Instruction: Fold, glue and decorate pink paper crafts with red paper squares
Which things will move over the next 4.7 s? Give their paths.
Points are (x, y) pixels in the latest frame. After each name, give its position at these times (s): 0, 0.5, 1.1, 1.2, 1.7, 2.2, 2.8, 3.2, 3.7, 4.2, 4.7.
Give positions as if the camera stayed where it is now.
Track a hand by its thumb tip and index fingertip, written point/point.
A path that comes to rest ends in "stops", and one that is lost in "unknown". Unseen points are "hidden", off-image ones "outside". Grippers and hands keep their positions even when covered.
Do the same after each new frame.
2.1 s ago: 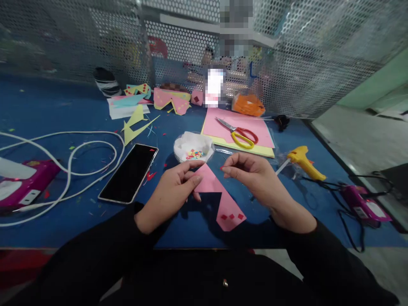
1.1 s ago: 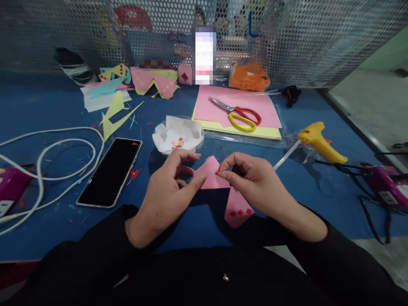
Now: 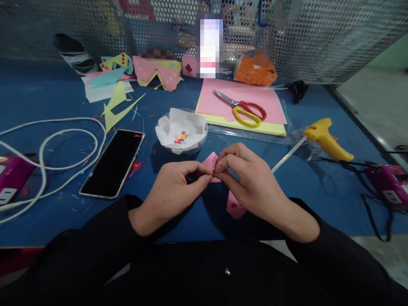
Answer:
pink paper glasses with red diamonds: (216, 178) (215, 174) (217, 175) (218, 175) (218, 179) (215, 179) (215, 181) (215, 182) (216, 182) (222, 183) (223, 188)
left hand: (213, 174)/(215, 177) (214, 169)/(212, 173) (212, 172)/(214, 173) (213, 172)/(215, 174) (210, 169)/(195, 179) (210, 167)/(215, 167) (212, 170)/(217, 179) (211, 171)/(216, 179) (212, 171)/(217, 174) (213, 171)/(213, 175) (214, 171)/(211, 178)
right hand: (220, 170)/(218, 175) (218, 169)/(218, 172) (220, 167)/(219, 171) (221, 168)/(219, 172) (222, 171)/(221, 176) (221, 173)/(218, 177) (220, 169)/(218, 172) (220, 170)/(218, 172) (221, 169)/(221, 169) (224, 168)/(223, 165) (221, 174)/(219, 170)

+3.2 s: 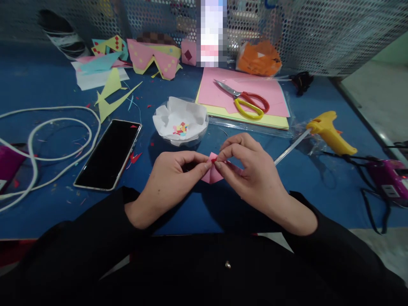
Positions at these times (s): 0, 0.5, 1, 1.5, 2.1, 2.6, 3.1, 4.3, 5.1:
pink paper glasses with red diamonds: (215, 174) (216, 175) (222, 175) (223, 180) (223, 181) (223, 180) (223, 180) (227, 141) (226, 138)
yellow hot glue gun: (328, 129) (328, 129) (328, 129) (328, 129) (328, 129) (328, 129) (328, 129) (323, 125) (285, 151)
small red paper square: (214, 161) (213, 160) (212, 159) hidden hidden hidden hidden (189, 133) (190, 132)
left hand: (212, 163)/(217, 171) (212, 163)/(217, 167) (213, 163)/(213, 167) (214, 163)/(211, 171) (212, 160)/(209, 174) (214, 162)/(208, 173) (213, 161)/(208, 174) (199, 142)/(193, 151) (202, 145)/(199, 151)
right hand: (221, 162)/(218, 165) (221, 161)/(222, 161) (225, 160)/(223, 157) (221, 166)/(219, 162) (222, 165)/(220, 161) (221, 165)/(220, 161) (222, 165)/(219, 161) (311, 129)/(320, 132) unknown

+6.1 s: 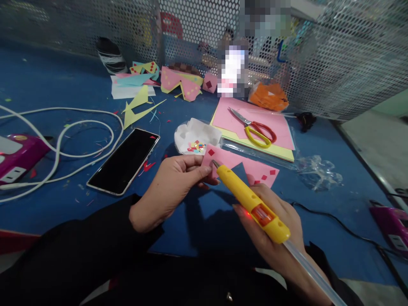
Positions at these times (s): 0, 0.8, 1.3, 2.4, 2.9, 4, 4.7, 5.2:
pink paper glasses with red diamonds: (241, 161) (238, 161) (239, 161) (238, 160) (235, 161) (238, 163) (243, 169) (223, 182)
yellow hot glue gun: (252, 202) (251, 202) (252, 201) (251, 201) (252, 200) hidden (328, 162) (331, 166)
small red paper square: (211, 152) (211, 152) (211, 153) (210, 152) (211, 152) (211, 154) (213, 158) (198, 169)
left hand: (217, 164)/(221, 165) (218, 164)/(221, 167) (218, 164)/(222, 165) (217, 165)/(221, 166) (220, 165)/(219, 171) (222, 168)/(217, 169) (219, 173)/(217, 174) (196, 177)/(196, 156)

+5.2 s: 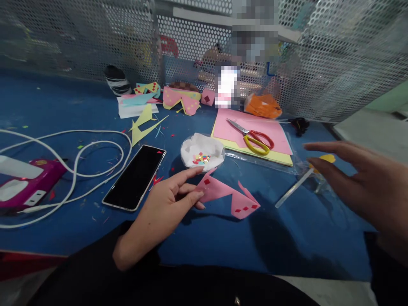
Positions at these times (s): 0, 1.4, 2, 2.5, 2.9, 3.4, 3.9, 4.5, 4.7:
pink paper glasses with red diamonds: (230, 191) (222, 193) (227, 189) (240, 177) (244, 178) (241, 180) (234, 175) stops
small red paper square: (207, 181) (203, 184) (203, 175) (227, 164) (234, 165) (231, 167) stops
small red paper square: hidden hidden (212, 148) (244, 175) (248, 176) (245, 177) (234, 185) stops
left hand: (206, 189)/(203, 168) (198, 188)/(195, 166) (202, 185)/(201, 168) (229, 177)/(223, 158) (232, 182)/(224, 162) (233, 186)/(234, 186) (236, 190)/(236, 187) (234, 187)/(235, 187) (233, 186)/(234, 187)
right hand: (311, 160)/(304, 148) (199, 157)/(196, 163) (215, 149)/(214, 150) (248, 174)/(245, 176) (253, 175)/(248, 177) (250, 177)/(245, 178) (240, 185)/(236, 185) (244, 181)/(238, 181) (242, 182)/(239, 183)

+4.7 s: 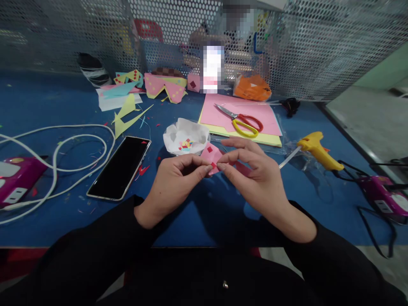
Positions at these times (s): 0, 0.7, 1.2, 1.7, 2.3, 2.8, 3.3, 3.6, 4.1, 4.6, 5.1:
pink paper glasses with red diamonds: (217, 157) (220, 160) (222, 165) (217, 165) (216, 163) (215, 166) (215, 167) (219, 168) (218, 171) stops
small red paper square: (210, 149) (211, 150) (213, 153) (211, 155) (212, 156) (212, 158) (212, 159) (211, 157) (208, 160) stops
small red paper square: (214, 165) (221, 160) (221, 160) (217, 164) (213, 166) (213, 167) (213, 168) (212, 167) (210, 168) (209, 168) (208, 171)
left hand: (213, 168)/(214, 169) (214, 168)/(214, 170) (211, 165)/(201, 173) (213, 163)/(215, 168) (214, 165)/(217, 172) (214, 168)/(214, 175) (215, 168)/(215, 176) (216, 167)/(215, 173) (217, 168)/(210, 176) (211, 160)/(208, 175) (214, 164)/(206, 179)

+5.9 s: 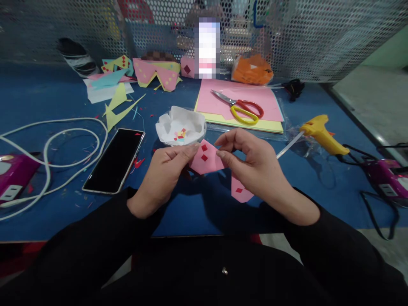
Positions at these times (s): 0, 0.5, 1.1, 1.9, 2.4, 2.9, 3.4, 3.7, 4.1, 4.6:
pink paper glasses with red diamonds: (215, 160) (227, 146) (218, 129) stops
yellow hot glue gun: (321, 132) (321, 132) (317, 128) (340, 116) (254, 157) (235, 171) stops
small red paper square: (204, 147) (193, 135) (181, 125) (183, 126) (182, 125) (183, 126) stops
small red paper square: (205, 157) (196, 145) (187, 134) stops
left hand: (206, 147)/(204, 166) (205, 149)/(202, 160) (197, 144)/(198, 145) (196, 144)/(196, 146) (197, 146)/(196, 143) (199, 145)/(198, 143) stops
right hand: (222, 153)/(217, 148) (294, 111)/(293, 99) (316, 141)/(320, 139) (326, 132)/(335, 121) (240, 168)/(235, 159) (228, 177)/(228, 173) (230, 178)/(229, 174) (231, 178)/(231, 174) stops

